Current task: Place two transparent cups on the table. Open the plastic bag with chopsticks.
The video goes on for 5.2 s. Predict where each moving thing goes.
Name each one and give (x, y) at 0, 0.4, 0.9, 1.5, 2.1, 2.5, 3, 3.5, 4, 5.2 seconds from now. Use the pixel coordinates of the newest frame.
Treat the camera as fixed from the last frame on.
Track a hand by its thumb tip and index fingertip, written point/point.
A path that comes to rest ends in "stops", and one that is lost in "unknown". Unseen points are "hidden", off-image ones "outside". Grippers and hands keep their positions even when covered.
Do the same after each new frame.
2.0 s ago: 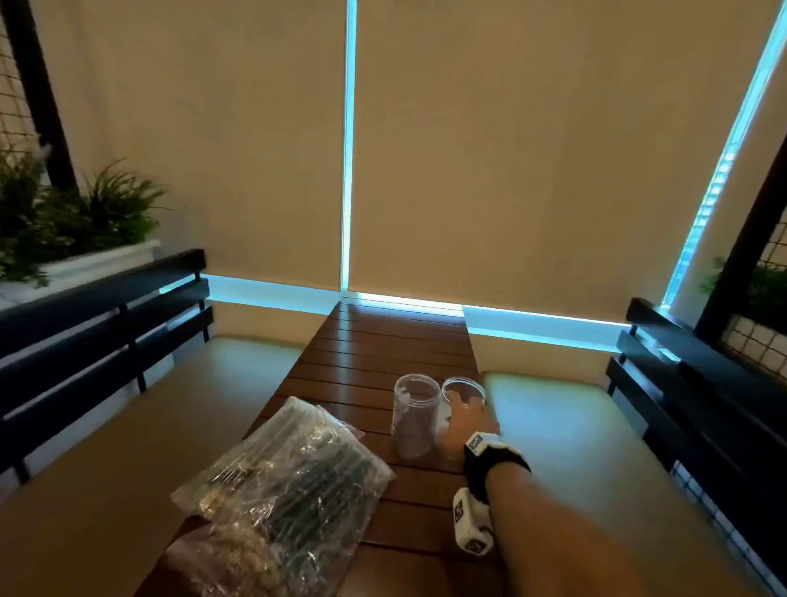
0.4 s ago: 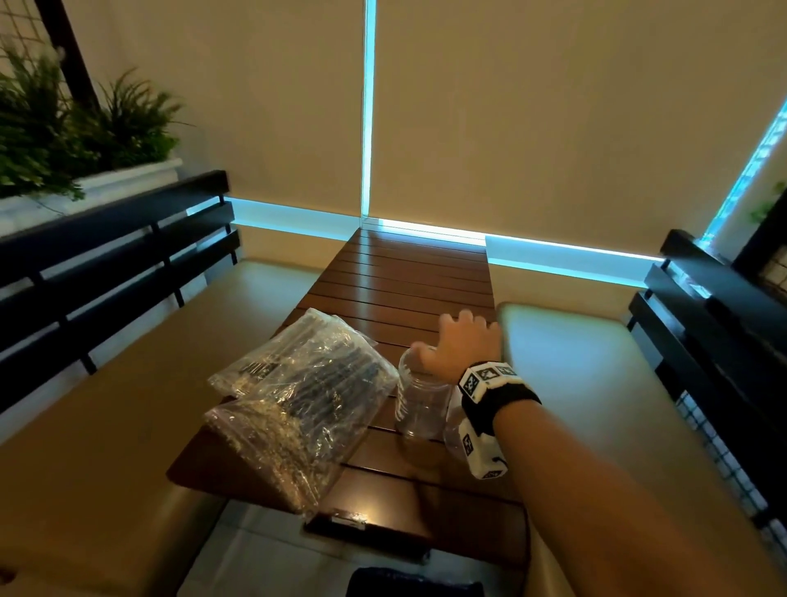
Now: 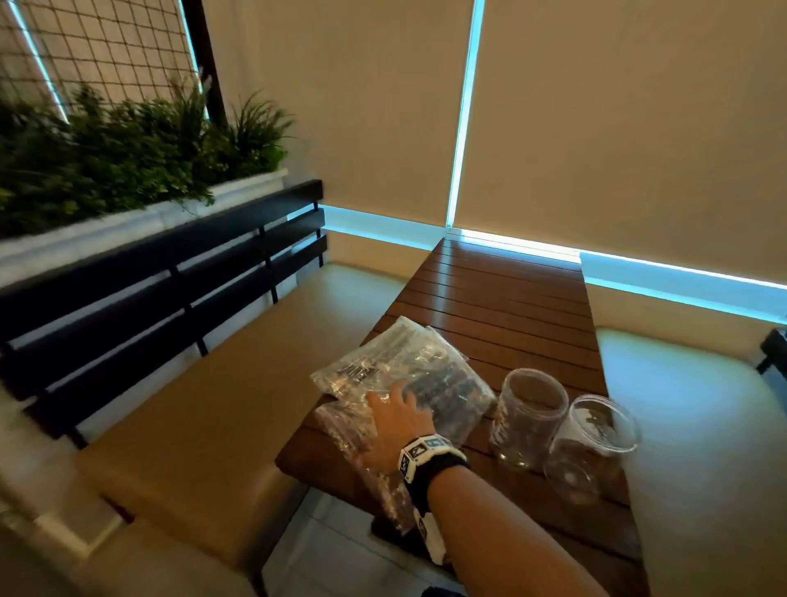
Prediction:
clear zip bag of chopsticks: (395, 408) (384, 400) (364, 385) (382, 371) (375, 383) (377, 381) (387, 383) (390, 382) (388, 378) (385, 388)

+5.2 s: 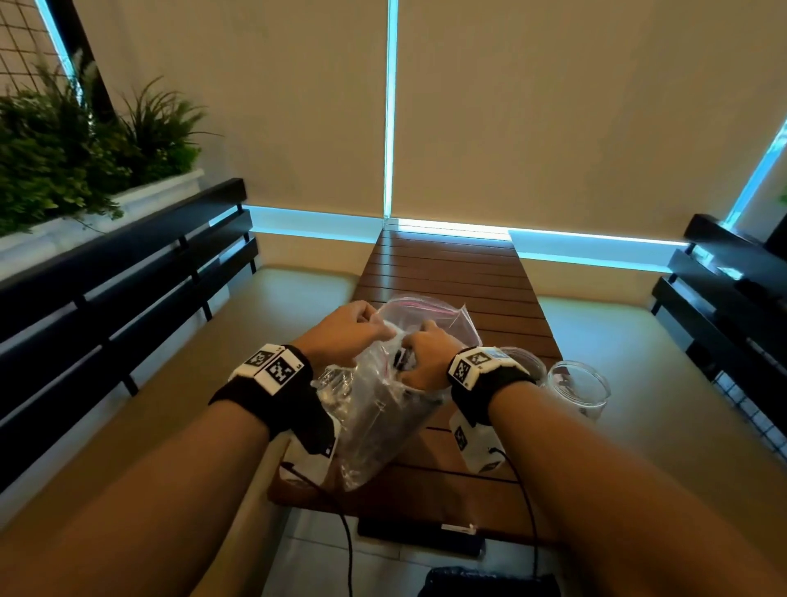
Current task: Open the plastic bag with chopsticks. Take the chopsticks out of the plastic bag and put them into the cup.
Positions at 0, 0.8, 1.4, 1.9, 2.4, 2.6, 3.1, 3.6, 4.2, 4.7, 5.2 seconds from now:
clear zip bag of chopsticks: (391, 394) (392, 376) (425, 371) (417, 365) (395, 378) (397, 379) (399, 376) (398, 358) (423, 370) stops
bundle of wrapped black chopsticks: hidden (409, 327) (438, 302) (438, 277) (412, 264) (408, 263) (451, 218) (523, 213) (533, 315) (509, 328) (509, 328)
left hand: (394, 329)/(382, 328) (381, 320)/(397, 316) (394, 299)/(415, 287) (415, 292)/(428, 282) (421, 304)/(416, 290) (412, 299)/(414, 290) (410, 331)/(381, 296) (414, 281)/(374, 270) (448, 331)/(429, 300) (433, 321)/(425, 308) (436, 321)/(428, 310)
right hand: (395, 383)/(405, 359) (405, 334)/(405, 335) (410, 315)/(412, 293) (414, 258)/(423, 263) (391, 239)/(401, 244) (378, 264)/(393, 262) (444, 190)/(451, 193) (519, 176)/(527, 181) (522, 285)/(529, 288) (483, 320)/(515, 300) (493, 330)/(495, 318)

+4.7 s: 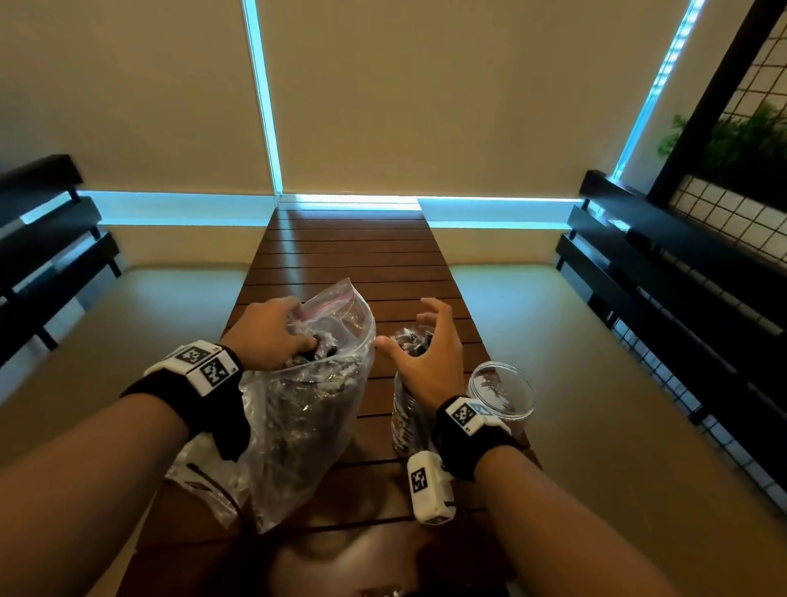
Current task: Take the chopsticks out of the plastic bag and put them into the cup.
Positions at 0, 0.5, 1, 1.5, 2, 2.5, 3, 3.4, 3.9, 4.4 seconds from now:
clear zip bag of chopsticks: (310, 406) (313, 404) (307, 419) (304, 421) (301, 420) (299, 422) (293, 423) (279, 420) (295, 405) (288, 382)
bundle of wrapped black chopsticks: hidden hidden hidden hidden hidden (291, 376) (290, 354) (288, 292) (241, 252) (202, 207)
left hand: (318, 341)/(307, 324) (322, 342)/(311, 327) (305, 369)/(312, 323) (289, 353)/(271, 343) (289, 351)/(263, 351) (276, 349)/(253, 359) (275, 344)/(257, 357) (327, 334)/(313, 284) (267, 207)/(266, 228) (225, 155)/(225, 178)
right hand: (379, 336)/(418, 302) (396, 341)/(399, 322) (326, 364)/(319, 372) (313, 393)/(314, 379) (308, 384)/(313, 373) (285, 400)/(296, 381) (268, 351)/(295, 364) (274, 268)/(294, 286) (278, 323)/(289, 309) (304, 306)/(301, 309)

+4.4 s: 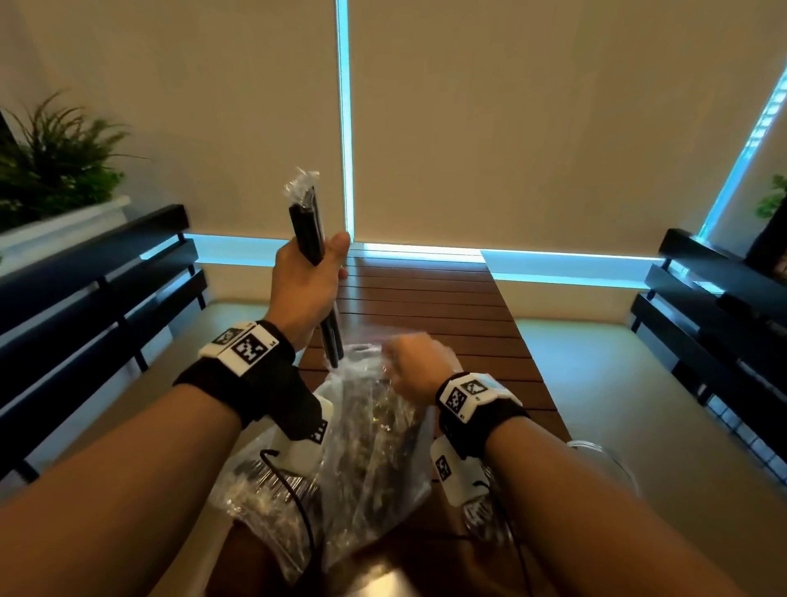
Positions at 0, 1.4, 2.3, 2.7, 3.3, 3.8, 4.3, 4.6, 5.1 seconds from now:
clear zip bag of chopsticks: (375, 443) (468, 448) (468, 448) (468, 448) (468, 448) (409, 430) (369, 418) (356, 408) (354, 397)
bundle of wrapped black chopsticks: (317, 271) (431, 301) (515, 412) (508, 448) (491, 456) hidden hidden hidden hidden
left hand: (344, 227)/(339, 246) (489, 263)/(465, 301) (567, 396)/(528, 338) (518, 419)/(518, 421) (482, 410)/(498, 363) (361, 410)/(378, 396) (359, 408)/(375, 410) (354, 397)/(378, 404) (360, 398)/(383, 402)
right hand: (389, 363)/(386, 366) (403, 403)/(413, 393) (499, 438)/(507, 445) (489, 458)/(498, 460) (513, 420)/(513, 416) (395, 461)/(391, 459) (406, 428)/(404, 404) (372, 431)/(380, 404) (389, 423)/(395, 412)

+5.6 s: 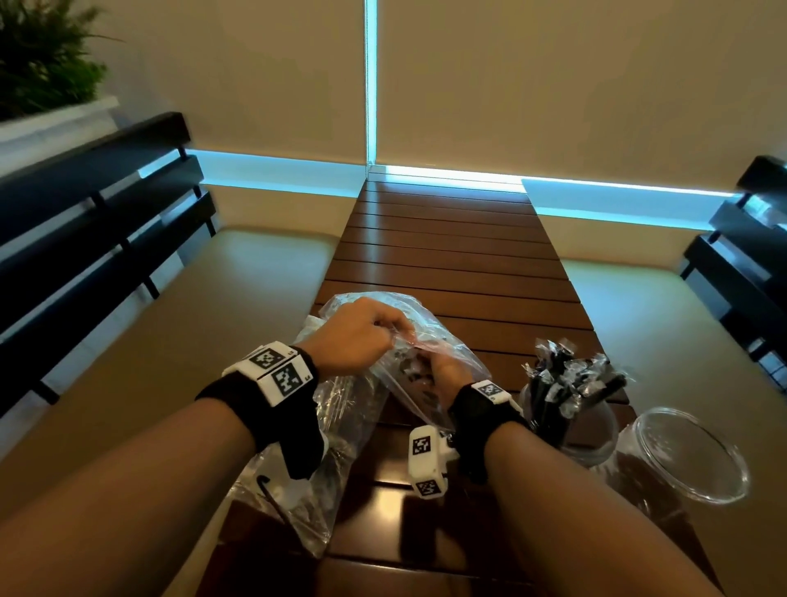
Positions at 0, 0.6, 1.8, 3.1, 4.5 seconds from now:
clear zip bag of chopsticks: (406, 351) (396, 342) (380, 335) (427, 345) (449, 391)
bundle of wrapped black chopsticks: hidden hidden hidden (441, 353) (549, 279)
left hand: (383, 337)/(416, 342) (376, 345)/(410, 350) (367, 348)/(400, 351) (425, 349)/(410, 339) (424, 348)/(430, 363)
right hand: (408, 346)/(398, 350) (388, 372)/(392, 380) (383, 370)/(390, 379) (423, 369)/(417, 367) (571, 347)/(556, 342)

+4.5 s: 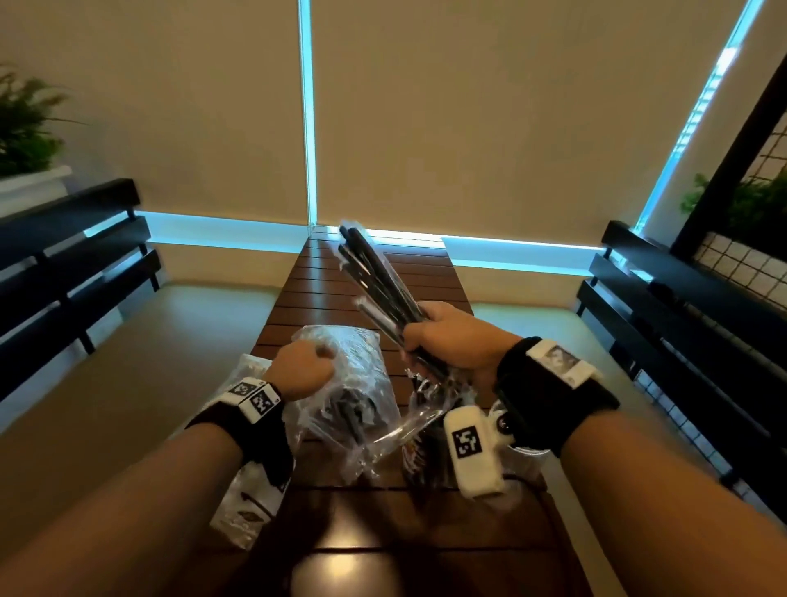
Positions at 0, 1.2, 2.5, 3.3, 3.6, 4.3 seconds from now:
bundle of wrapped black chopsticks: (391, 302) (271, 273) (350, 327) (452, 307) (529, 307) (461, 355)
empty clear plastic wrapper: (400, 437) hidden (430, 532) stops
left hand: (333, 362)/(338, 373) (316, 245)/(299, 258) (357, 367)/(334, 365) (458, 346)/(458, 335) (426, 431)/(432, 352) (448, 425)/(437, 357)
right hand: (405, 342)/(400, 341) (343, 415)/(348, 429) (397, 208)/(371, 195) (419, 267)/(430, 290) (519, 250)/(532, 259) (451, 314)/(457, 331)

